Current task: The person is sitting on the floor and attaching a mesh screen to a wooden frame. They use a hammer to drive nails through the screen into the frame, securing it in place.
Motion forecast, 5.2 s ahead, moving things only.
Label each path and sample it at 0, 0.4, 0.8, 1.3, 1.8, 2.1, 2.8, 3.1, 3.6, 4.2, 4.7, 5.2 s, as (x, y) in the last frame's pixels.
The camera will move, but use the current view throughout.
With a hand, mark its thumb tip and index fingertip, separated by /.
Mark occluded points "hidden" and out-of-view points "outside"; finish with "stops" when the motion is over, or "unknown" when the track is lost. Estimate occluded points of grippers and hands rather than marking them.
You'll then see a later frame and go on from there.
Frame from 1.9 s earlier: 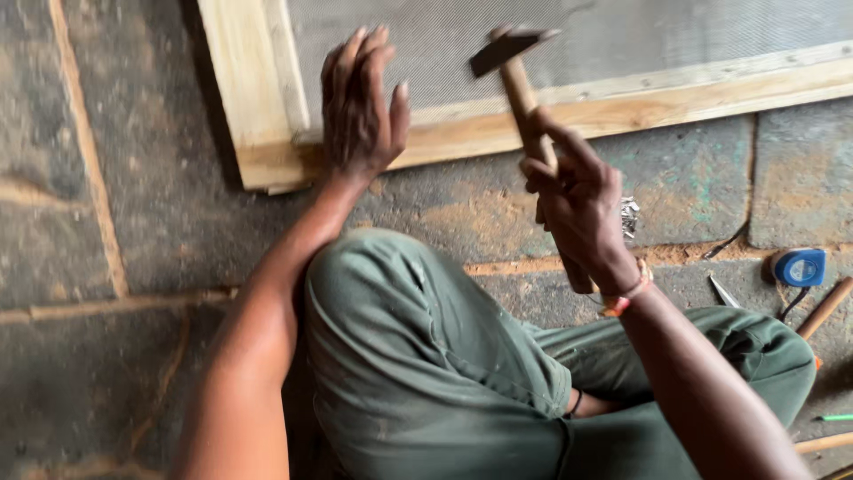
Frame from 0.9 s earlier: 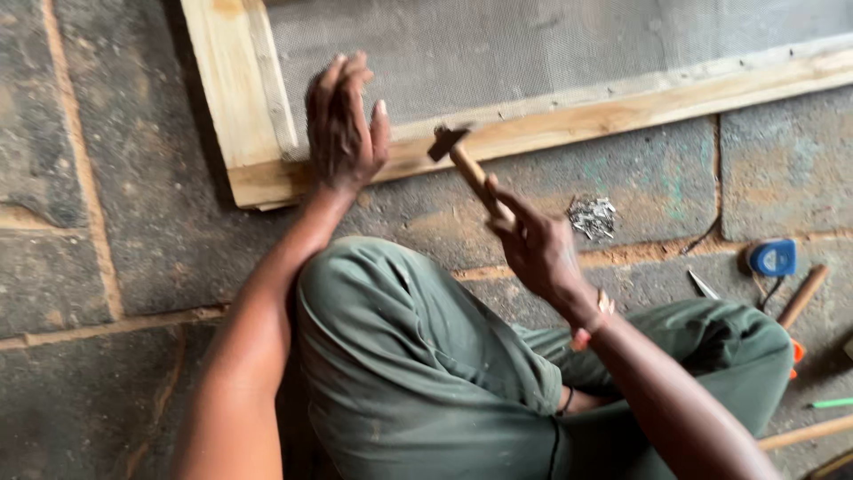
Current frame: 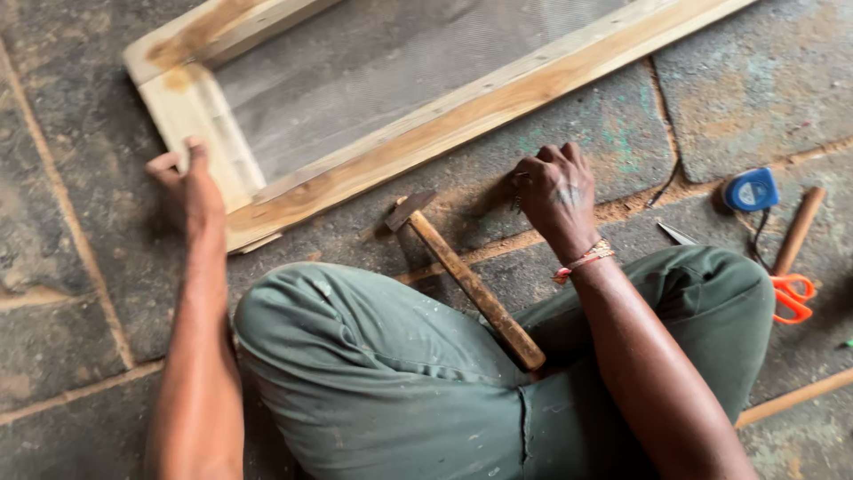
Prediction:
wooden-handled hammer: (465, 277) (465, 277) (465, 277) (465, 277) (465, 277) (465, 277) (466, 271) (468, 272) (484, 226) (464, 144) (465, 137) (463, 127)
wooden frame with mesh screen: (446, 56) (482, 39) (517, 16) stops
small metal nail: hidden hidden hidden (496, 169) (442, 122) (422, 102) (397, 119) (397, 119) (398, 123) (400, 120) hidden hidden
left hand: (193, 138)/(178, 156) (297, 104)/(253, 90) (486, 146)/(468, 137) (492, 179)/(501, 163) (442, 126)/(445, 113) (416, 106)/(416, 100) (394, 117)/(390, 124) (395, 120)/(390, 126) (394, 126)/(390, 127) (391, 122)/(386, 123) (291, 86)/(254, 76) (284, 113)/(228, 94)
right hand: (518, 176)/(518, 172) (518, 179)/(522, 174) (516, 182)/(527, 185) (505, 173)/(502, 173) (515, 43)/outside (524, 19)/outside (454, 294)/(464, 248) (453, 287)/(464, 258) (475, 242)/(476, 230) (459, 159)/(451, 126) (462, 156)/(458, 122) (462, 148)/(457, 117)

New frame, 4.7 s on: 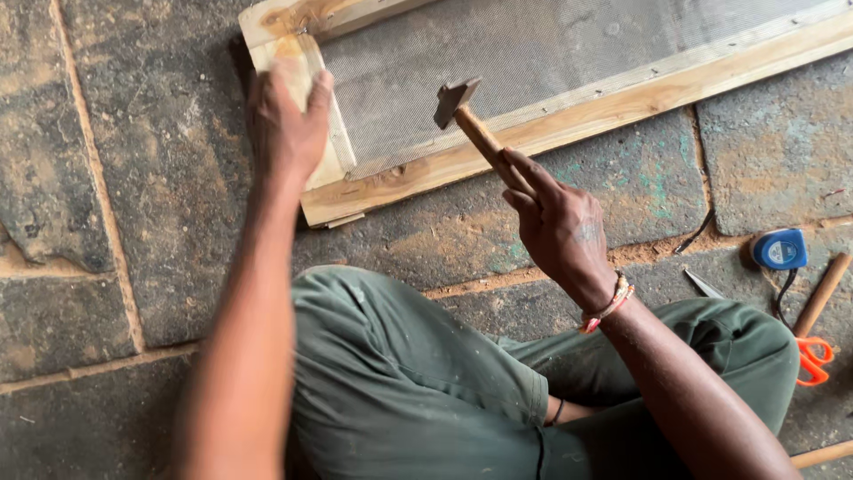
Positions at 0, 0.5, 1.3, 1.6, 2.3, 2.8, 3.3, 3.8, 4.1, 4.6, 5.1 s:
wooden-handled hammer: (512, 171) (506, 160) (503, 164) (503, 153) (510, 172) (500, 183) (495, 192) (512, 298) stops
left hand: (335, 93)/(296, 77) (322, 119)/(264, 91) (318, 116)/(260, 91) (317, 117)/(262, 92) (322, 118)/(266, 94) (316, 114)/(263, 93) (314, 117)/(264, 96) (313, 117)/(264, 98) (310, 116)/(264, 96) (314, 109)/(268, 77) (475, 221)/(480, 197)
right hand: (509, 192)/(510, 156) (510, 183)/(509, 151) (508, 182)/(505, 156) (507, 175)/(507, 141) (516, 186)/(511, 155) (507, 198)/(496, 166) (498, 210)/(490, 188) (577, 207)/(575, 211) (590, 178)/(598, 185) (586, 180)/(600, 187) (490, 221)/(488, 214)

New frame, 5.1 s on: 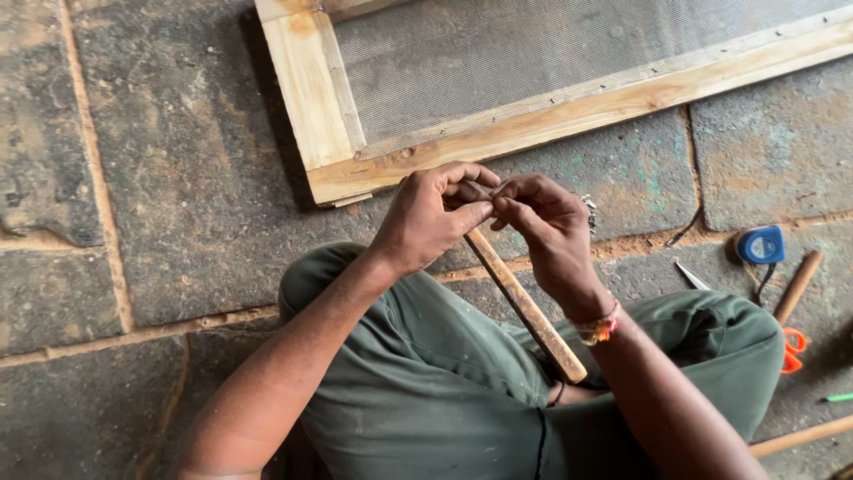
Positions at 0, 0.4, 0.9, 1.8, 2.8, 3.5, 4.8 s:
wooden-handled hammer: (514, 289) (514, 289) (524, 285) (523, 249) (486, 154) (489, 147) (466, 160)
small metal nail: (494, 195) (406, 128) (408, 135) (411, 135) (409, 138) hidden hidden
left hand: (491, 204)/(495, 181) (404, 137)/(407, 130) (405, 131)/(401, 135) (405, 134)/(402, 139) (402, 137)/(400, 139) (358, 112)/(341, 85) (335, 92)/(280, 63)
right hand: (505, 205)/(503, 199) (504, 258)/(511, 228) (500, 285)/(512, 256) (514, 261)/(514, 235) (481, 164)/(474, 132) (487, 165)/(484, 129) (478, 162)/(469, 139)

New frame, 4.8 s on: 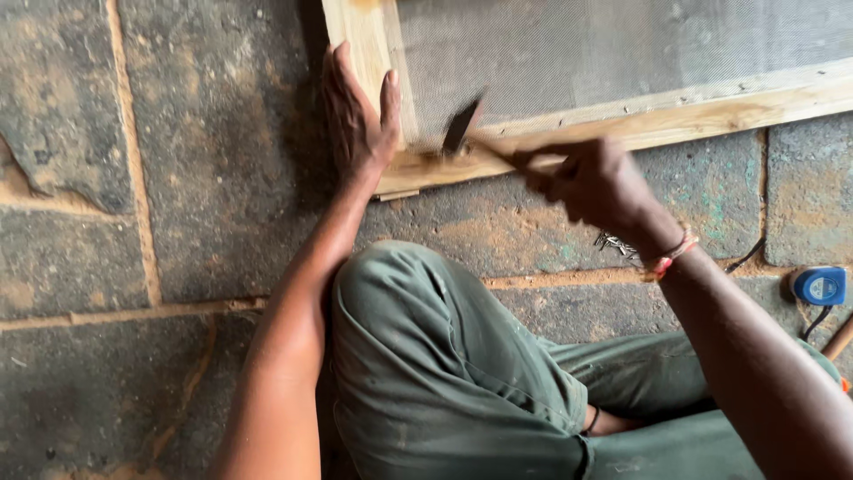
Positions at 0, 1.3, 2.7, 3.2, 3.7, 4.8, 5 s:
wooden-handled hammer: (536, 171) (526, 180) (599, 297) (599, 297) (599, 297) (600, 280) (612, 231)
small metal nail: hidden hidden hidden (576, 241) (536, 183) (467, 131) (467, 131)
left hand: (390, 78)/(338, 41) (393, 79)/(344, 43) (387, 76)/(344, 45) (519, 223)/(539, 216) (480, 183)/(488, 193) (441, 124)/(435, 127) (437, 125)/(432, 129)
right hand: (537, 171)/(529, 146) (528, 187)/(516, 158) (646, 225)/(643, 224) (566, 247)/(560, 240) (555, 261)/(565, 235) (566, 275)/(565, 256) (569, 228)/(573, 196)

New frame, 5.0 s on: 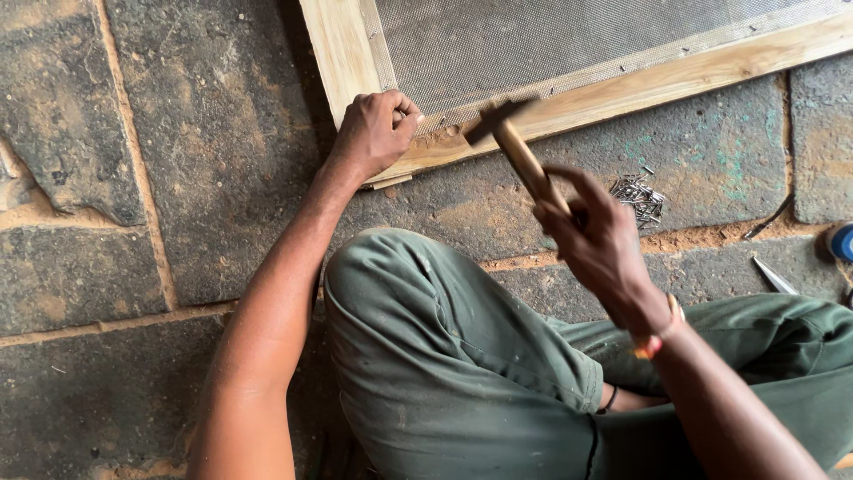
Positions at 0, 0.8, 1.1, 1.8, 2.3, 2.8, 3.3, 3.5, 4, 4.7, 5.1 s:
wooden-handled hammer: (554, 205) (493, 134) (499, 130) (491, 115) (476, 142) (482, 151) (483, 157) (484, 164) (490, 174) (543, 293) (543, 293)
left hand: (410, 114)/(408, 119) (404, 114)/(402, 116) (406, 115)/(404, 117) (353, 74)/(333, 52) (331, 60)/(280, 32) (334, 59)/(285, 31) (337, 59)/(288, 30) (337, 61)/(287, 33) (342, 59)/(292, 32) (430, 57)/(394, 17) (625, 178)/(610, 165)
right hand: (538, 207)/(542, 174) (487, 148)/(486, 112) (491, 144)/(492, 110) (489, 140)/(488, 105) (478, 156)/(473, 129) (478, 161)/(480, 132) (478, 162)/(474, 129) (481, 170)/(468, 139) (491, 178)/(475, 147) (649, 210)/(648, 209) (651, 211)/(651, 212)

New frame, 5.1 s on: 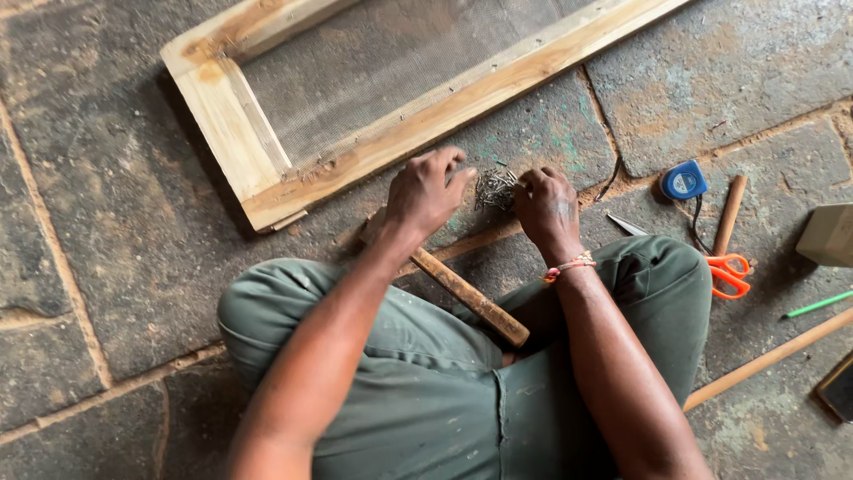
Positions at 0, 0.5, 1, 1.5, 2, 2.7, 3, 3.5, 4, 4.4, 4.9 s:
wooden-handled hammer: (450, 281) (450, 281) (450, 281) (450, 281) (444, 281) (482, 233) (481, 134) (478, 127) (476, 106) (468, 139) (469, 128)
small metal nail: hidden hidden (497, 188) (487, 182) (412, 102) (414, 103) (413, 103) (410, 103) hidden hidden hidden
left hand: (471, 167)/(461, 160) (475, 188)/(469, 187) (485, 191)/(487, 178) (479, 181)/(479, 182) (410, 101)/(404, 105) (407, 103)/(402, 112) (409, 104)/(401, 110) (405, 101)/(401, 109) (396, 111)/(394, 93) (380, 117)/(376, 78) (375, 118)/(368, 78)
right hand: (520, 186)/(522, 187) (512, 192)/(518, 193) (503, 188)/(507, 186) (492, 182)/(503, 172) (423, 271)/(431, 253) (466, 237)/(467, 221) (478, 147)/(477, 108) (470, 140)/(460, 111) (473, 130)/(468, 105) (463, 150)/(454, 125) (469, 126)/(447, 106)

